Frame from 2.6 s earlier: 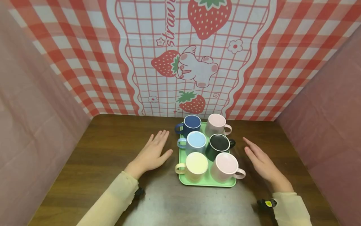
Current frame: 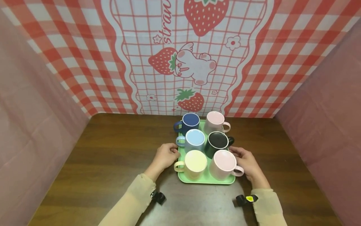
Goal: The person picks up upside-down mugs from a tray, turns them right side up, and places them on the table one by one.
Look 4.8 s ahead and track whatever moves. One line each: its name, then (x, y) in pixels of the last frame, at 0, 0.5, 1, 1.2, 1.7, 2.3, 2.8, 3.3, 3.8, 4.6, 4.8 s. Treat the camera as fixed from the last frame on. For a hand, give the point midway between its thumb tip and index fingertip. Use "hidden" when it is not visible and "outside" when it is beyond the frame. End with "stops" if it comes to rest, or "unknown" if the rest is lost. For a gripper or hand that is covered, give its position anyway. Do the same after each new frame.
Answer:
light green tray: (206, 153) (205, 152) (195, 153) (190, 153) (182, 153) (180, 155) stops
pink mug: (215, 123) (215, 123) (206, 124) (201, 123) (195, 123) stops
dark blue mug: (190, 123) (190, 123) (181, 124) (176, 123) (169, 124) stops
left hand: (181, 151) (180, 150) (171, 151) (167, 151) (160, 152) stops
right hand: (232, 151) (231, 152) (222, 152) (217, 152) (210, 154) (208, 156) (208, 156) (210, 153) (211, 130) (206, 130) (205, 131)

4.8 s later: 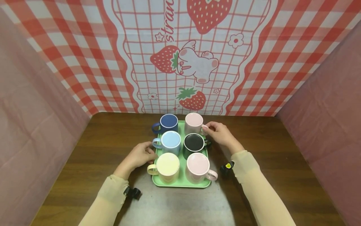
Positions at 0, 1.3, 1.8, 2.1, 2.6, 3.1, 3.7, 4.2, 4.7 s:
light green tray: (182, 154) (182, 157) (182, 162) stops
pink mug: (194, 124) (194, 126) (195, 131) (195, 131) (196, 129) (201, 117) (206, 112) (203, 113) (202, 115)
left hand: (160, 151) (158, 153) (159, 159) (160, 160) (160, 161) (157, 155) (164, 136) (189, 132) (197, 134)
right hand: (207, 129) (207, 134) (208, 139) (208, 138) (209, 135) (215, 129) (222, 126) (216, 128) (213, 130)

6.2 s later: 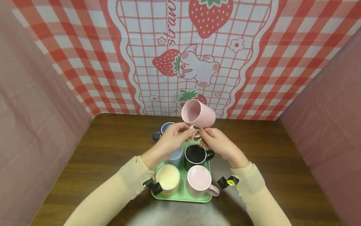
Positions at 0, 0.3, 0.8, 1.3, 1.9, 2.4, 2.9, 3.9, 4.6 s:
pink mug: (198, 114) (198, 114) (195, 113) (183, 104) (149, 104) (141, 112) (141, 116) stops
left hand: (198, 131) (199, 131) (196, 132) (182, 122) (153, 118) (146, 123) (145, 125) stops
right hand: (201, 135) (200, 136) (198, 136) (207, 135) (215, 140) (213, 143) (213, 146) stops

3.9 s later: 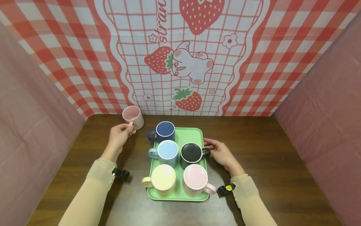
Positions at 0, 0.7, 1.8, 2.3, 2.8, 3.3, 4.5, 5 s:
left hand: (137, 126) (138, 125) (137, 123) (137, 123) (137, 124) (132, 123) (149, 126) (157, 132)

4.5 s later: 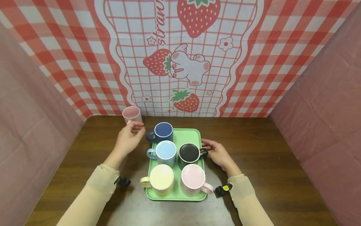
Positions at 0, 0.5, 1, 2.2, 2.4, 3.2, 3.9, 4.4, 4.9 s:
left hand: (148, 127) (155, 133) (156, 134) (157, 137) (157, 137) (158, 137) (158, 135) (158, 133) (158, 131)

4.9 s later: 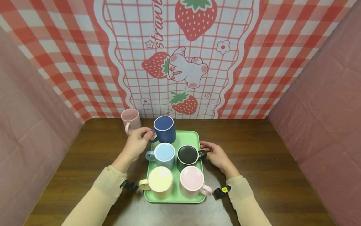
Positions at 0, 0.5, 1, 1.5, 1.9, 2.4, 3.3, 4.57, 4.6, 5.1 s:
dark blue mug: (165, 129) (167, 124) (169, 120) (169, 115) (170, 111) (174, 112) stops
left hand: (157, 133) (158, 128) (158, 128) (159, 127) (160, 125) (166, 125) (173, 126) (180, 135) stops
right hand: (206, 148) (205, 148) (205, 141) (197, 134) (183, 134) (180, 131) (180, 129) stops

